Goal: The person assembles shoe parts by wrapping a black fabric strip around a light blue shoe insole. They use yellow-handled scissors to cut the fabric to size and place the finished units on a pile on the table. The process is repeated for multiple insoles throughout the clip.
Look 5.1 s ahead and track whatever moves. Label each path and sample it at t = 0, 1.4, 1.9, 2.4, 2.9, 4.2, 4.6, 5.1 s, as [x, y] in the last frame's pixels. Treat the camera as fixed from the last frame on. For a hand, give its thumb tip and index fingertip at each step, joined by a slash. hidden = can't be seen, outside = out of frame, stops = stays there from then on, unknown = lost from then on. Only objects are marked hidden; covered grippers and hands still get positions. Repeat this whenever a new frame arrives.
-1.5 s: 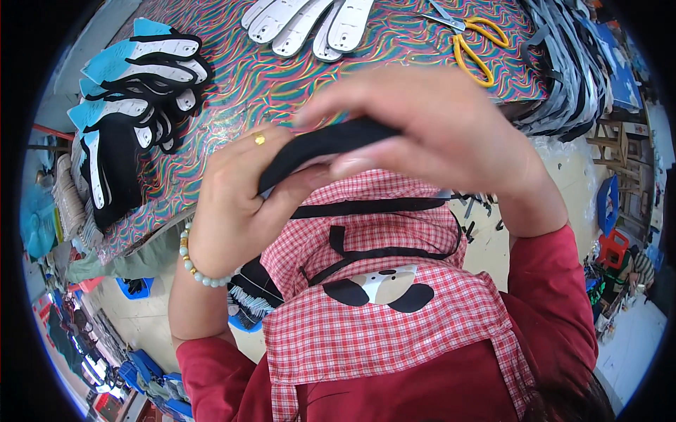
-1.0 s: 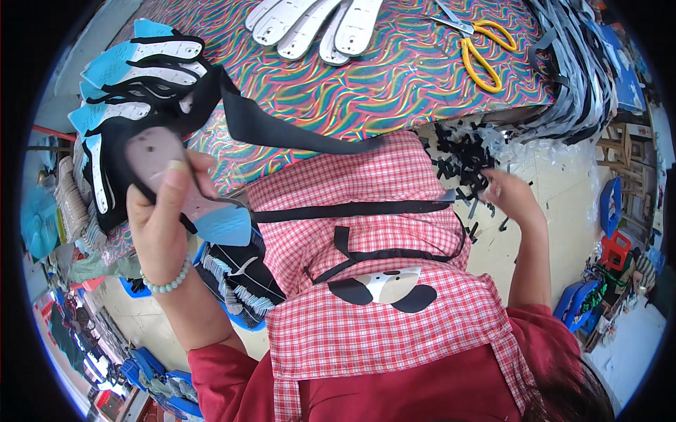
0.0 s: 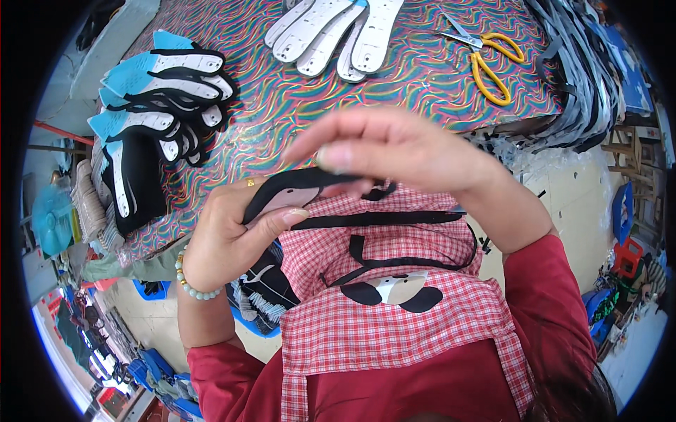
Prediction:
light blue and white insole: [287, 200] [279, 199] [274, 197] [284, 187] [286, 188] [255, 189] [271, 198] [275, 175]
black fabric strip: [312, 177] [298, 152] [280, 169] [302, 165] [299, 168] [291, 167] [307, 193] [281, 141]
left hand: [298, 219]/[297, 198] [276, 190]/[288, 167] [250, 182]/[268, 134] [216, 156]/[248, 137] [252, 156]/[283, 137] [229, 156]/[272, 153] [270, 178]/[302, 178] [304, 167]/[317, 163]
right hand: [324, 149]/[288, 139] [353, 158]/[343, 132] [318, 193]/[310, 167] [400, 153]/[393, 129] [327, 179]/[322, 158] [400, 208]/[390, 193] [348, 175]/[336, 165] [335, 194]/[334, 189]

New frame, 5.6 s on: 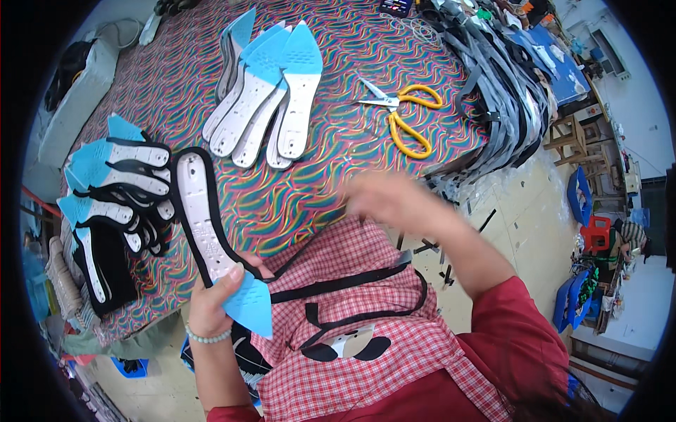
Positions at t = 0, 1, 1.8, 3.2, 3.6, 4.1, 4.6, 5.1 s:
light blue and white insole: [217, 248] [245, 227] [254, 216] [154, 148] hidden hidden hidden hidden
black fabric strip: [227, 241] [247, 198] [248, 185] [175, 142] hidden hidden hidden hidden
black fabric strip: [338, 283] [338, 283] [338, 283] [338, 283] [313, 289] [246, 293] [264, 291] [255, 359]
yellow-handled scissors: [400, 111] [357, 281] [402, 112] stops
short black fabric offcut: hidden hidden [279, 176] [284, 189] [423, 208] hidden hidden hidden
left hand: [234, 267]/[248, 251] [230, 233]/[251, 211] [286, 237]/[289, 214] [183, 171]/[179, 102] [222, 294]/[229, 299] [226, 315]/[227, 307] [243, 307]/[252, 293] [159, 365]/[156, 355]
right hand: [355, 206]/[343, 174] [356, 310]/[338, 247] [345, 219]/[342, 210] [289, 212]/[278, 189] [435, 212]/[434, 204] [270, 302]/[265, 294] [258, 301]/[254, 293] [299, 345]/[294, 337]

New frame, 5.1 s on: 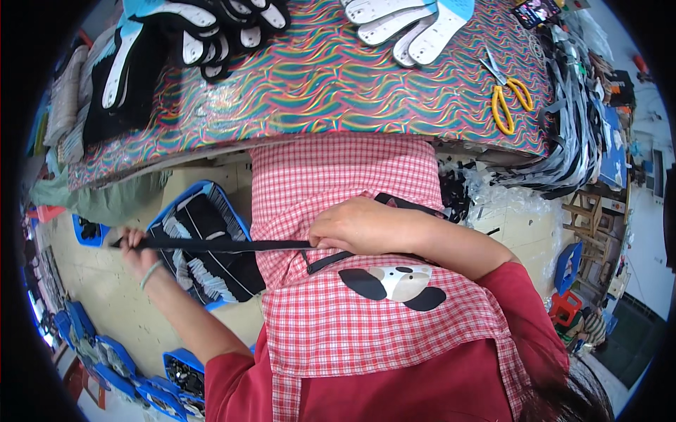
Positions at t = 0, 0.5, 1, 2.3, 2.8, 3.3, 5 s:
black fabric strip: [248, 246] [291, 156] [308, 139] [314, 144] [386, 183] [405, 181] [379, 189]
translucent backing film strip: hidden [285, 125] [292, 122] [307, 138] [244, 178] [178, 154] [72, 213]
left hand: [126, 219]/[128, 206] [288, 158]/[295, 141] [297, 169]/[295, 141] [300, 148]/[307, 130] [169, 144]/[180, 137] [129, 212]/[138, 195] unknown
right hand: [321, 244]/[318, 234] [308, 136]/[308, 123] [315, 154]/[317, 149] [322, 146]/[333, 137] [497, 162]/[494, 157] [641, 220]/[639, 208] [502, 214]/[500, 204]

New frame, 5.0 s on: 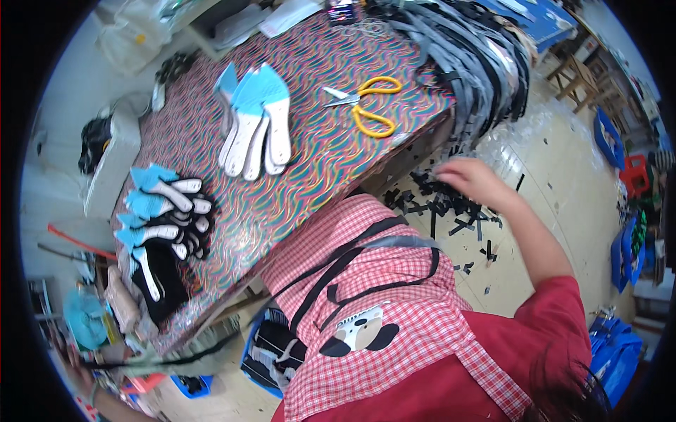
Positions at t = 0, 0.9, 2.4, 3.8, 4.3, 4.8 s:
light blue and white insole: [277, 114] [275, 118] [244, 234] [225, 221] [200, 236] [236, 208]
black fabric strip: [343, 253] [328, 252] [280, 226] [268, 233] [260, 216] [264, 179]
left hand: [59, 335]/[52, 319] [273, 117]/[274, 106] [252, 228]/[243, 219] [247, 212]/[261, 203] [201, 222]/[226, 210] [234, 235]/[237, 217]
right hand: [446, 188]/[443, 181] [279, 197]/[273, 187] [266, 215]/[269, 210] [273, 212]/[279, 199] [280, 211]/[260, 191] [274, 203]/[267, 184]

